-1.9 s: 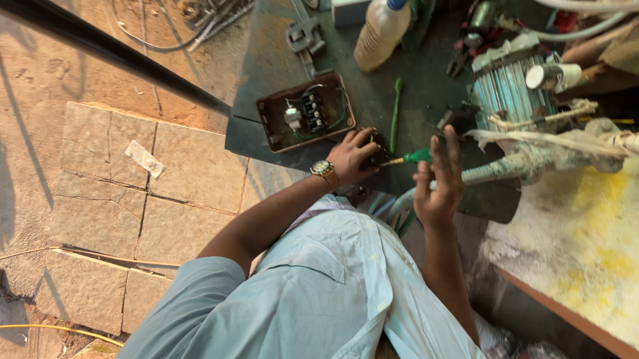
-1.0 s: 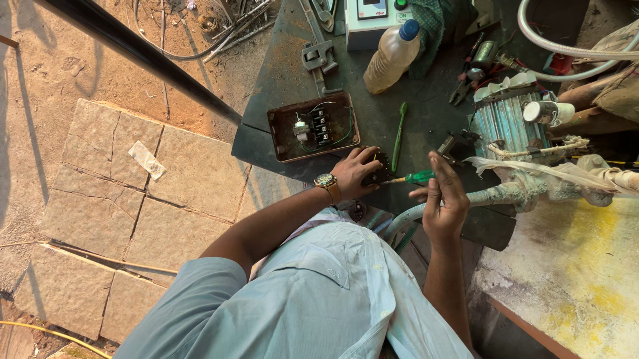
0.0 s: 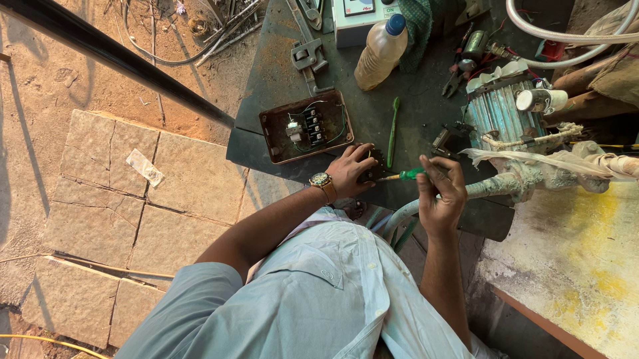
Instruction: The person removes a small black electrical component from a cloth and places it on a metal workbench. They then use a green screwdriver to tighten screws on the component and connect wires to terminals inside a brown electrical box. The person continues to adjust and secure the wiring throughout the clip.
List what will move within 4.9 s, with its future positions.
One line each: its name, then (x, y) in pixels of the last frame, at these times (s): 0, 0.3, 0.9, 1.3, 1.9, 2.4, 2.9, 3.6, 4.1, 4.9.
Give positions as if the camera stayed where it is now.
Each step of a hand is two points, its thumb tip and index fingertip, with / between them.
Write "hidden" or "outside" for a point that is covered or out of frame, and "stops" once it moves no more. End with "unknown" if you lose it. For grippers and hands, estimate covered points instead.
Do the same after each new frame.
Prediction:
right hand: (417, 173)/(421, 158) (417, 173)/(421, 159) (416, 178)/(417, 162) (415, 177)/(420, 161) (414, 176)/(419, 159) (420, 178)/(419, 158) (409, 172)/(410, 155) (413, 170)/(414, 157) (409, 179)/(402, 167) (421, 177)/(413, 159)

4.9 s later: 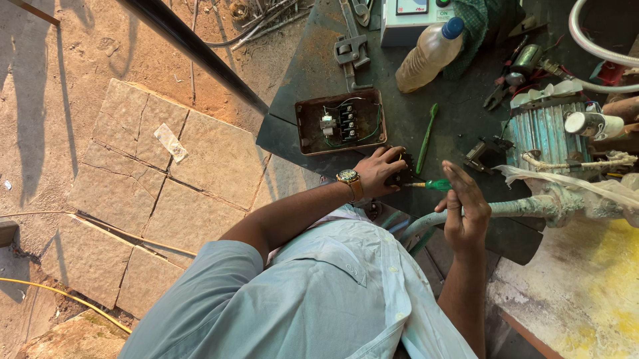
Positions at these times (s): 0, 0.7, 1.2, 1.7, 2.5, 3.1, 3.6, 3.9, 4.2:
green-handled screwdriver: (430, 184) (435, 188) (459, 195) (469, 142) (448, 135) stops
small black electrical component: (402, 170) (399, 173) (401, 175) (391, 168) (340, 116) (295, 73) (323, 146) (310, 111) (309, 116)
brown electrical box with terminals and wires: (340, 122) (340, 122) (340, 122) (340, 122) (340, 122) (339, 127) (376, 136) (369, 136) (359, 148)
left hand: (396, 191)/(408, 165) (389, 194)/(405, 170) (390, 192)/(408, 157) (378, 191)/(399, 137) (325, 149)/(360, 94) (287, 90)/(305, 58) (311, 153)/(340, 126) (300, 136)/(326, 95) (300, 144)/(325, 95)
right hand: (452, 188)/(446, 169) (445, 188)/(445, 176) (478, 192)/(490, 179) (460, 168)/(466, 157) (382, 143)/(390, 133) (354, 151)/(387, 143) (404, 138)/(415, 128) (396, 141)/(403, 120) (376, 136)/(376, 118)

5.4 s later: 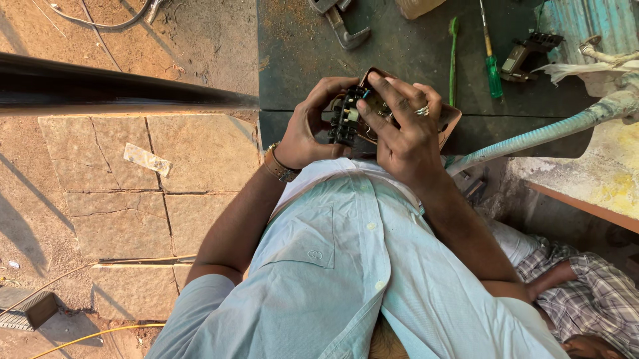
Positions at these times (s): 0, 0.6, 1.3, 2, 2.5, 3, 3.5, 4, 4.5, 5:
small black electrical component: (346, 117) (355, 118) (357, 132) (357, 136) (353, 137) (344, 133) stops
left hand: (351, 154)/(356, 80) (360, 157)/(364, 86) (352, 174)/(367, 96) (350, 174)/(379, 104) (344, 175)/(376, 106) (337, 168)/(362, 95) (342, 170)/(363, 98) (341, 172)/(361, 97) (338, 176)/(359, 102) (344, 174)/(361, 103)
right hand: (382, 121)/(358, 105) (377, 117)/(389, 95) (376, 116)/(362, 98) (405, 118)/(381, 113) (395, 133)/(359, 143) (368, 149)/(335, 148) (377, 147)/(346, 137) (369, 144)/(339, 137) (391, 141)/(360, 136) (397, 135)/(368, 127)

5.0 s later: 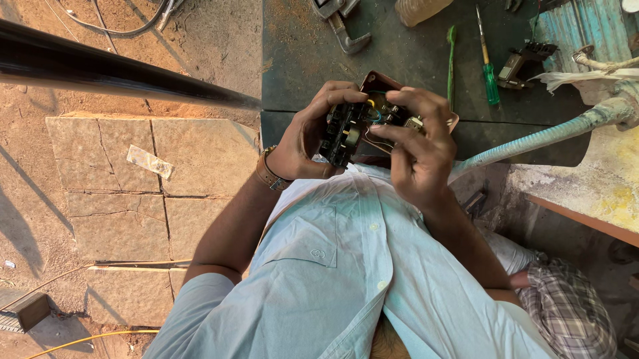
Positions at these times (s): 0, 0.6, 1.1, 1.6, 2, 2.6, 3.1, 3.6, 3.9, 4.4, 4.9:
small black electrical component: (344, 133) (342, 145) (339, 138) (343, 142) (347, 143) (354, 151) (356, 148) (352, 147) (353, 146) (346, 112) (344, 103)
left hand: (343, 172)/(361, 103) (320, 174)/(365, 105) (328, 183)/(361, 106) (334, 182)/(365, 111) (340, 184)/(368, 111) (346, 189)/(378, 122) (351, 186)/(379, 119) (353, 183)/(376, 118) (350, 183)/(375, 113) (344, 149)/(347, 74) (348, 138)/(342, 69)
right hand: (395, 136)/(368, 127) (388, 124)/(358, 125) (370, 150)/(386, 149) (352, 164)/(353, 141) (371, 157)/(385, 151) (358, 184)/(359, 161) (356, 184)/(381, 150) (355, 192)/(369, 159) (368, 187)/(363, 151) (440, 120)/(447, 122) (374, 111)/(378, 109)

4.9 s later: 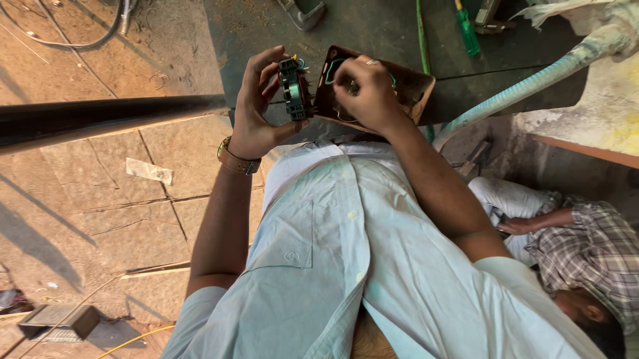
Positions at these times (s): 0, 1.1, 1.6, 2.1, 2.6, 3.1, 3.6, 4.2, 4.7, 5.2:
small black electrical component: (295, 89) (335, 85) (333, 84) (332, 87) (338, 85) (337, 86) (339, 84) (335, 81) (339, 82) (341, 83)
left hand: (309, 124)/(282, 52) (336, 107)/(351, 53) (331, 111)/(349, 55) (326, 114)/(345, 58) (336, 108)/(349, 56) (337, 108)/(349, 55) (341, 104)/(352, 53) (334, 98)/(347, 50) (339, 105)/(350, 53) (340, 101)/(352, 49)
right hand: (338, 86)/(340, 84) (404, 72)/(409, 72) (405, 75)/(409, 74) (406, 76)/(410, 75) (404, 77)/(408, 76) (348, 112)/(351, 105) (345, 118)/(352, 117) (347, 122)/(353, 121) (343, 125)/(346, 123) (422, 71)/(418, 60)

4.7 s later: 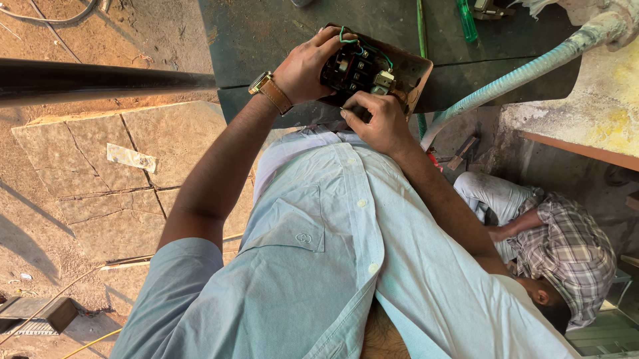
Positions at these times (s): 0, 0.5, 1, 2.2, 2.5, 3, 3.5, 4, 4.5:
green-handled screwdriver: (464, 11) (464, 11) (461, 10) outside (479, 17) (418, 33) (385, 58) (381, 60) (376, 58)
small black electrical component: (340, 68) (343, 69) (337, 65) (343, 59) (356, 57) stops
brown electrical box with terminals and wires: (375, 72) (373, 77) (372, 77) (382, 66) (379, 61) (365, 59) (353, 60) stops
left hand: (339, 92)/(354, 37) (340, 88)/(356, 34) (328, 83)/(345, 31) (367, 97)/(333, 47) (367, 94)/(347, 39) (376, 96)/(351, 37) (371, 97)/(352, 38) stops
right hand: (344, 113)/(347, 110) (426, 60)/(423, 48) (466, 34)/(466, 17) outside (521, 10)/outside (449, 37)/outside (413, 63)/(425, 29) (397, 65)/(414, 38) (391, 66)/(408, 29)

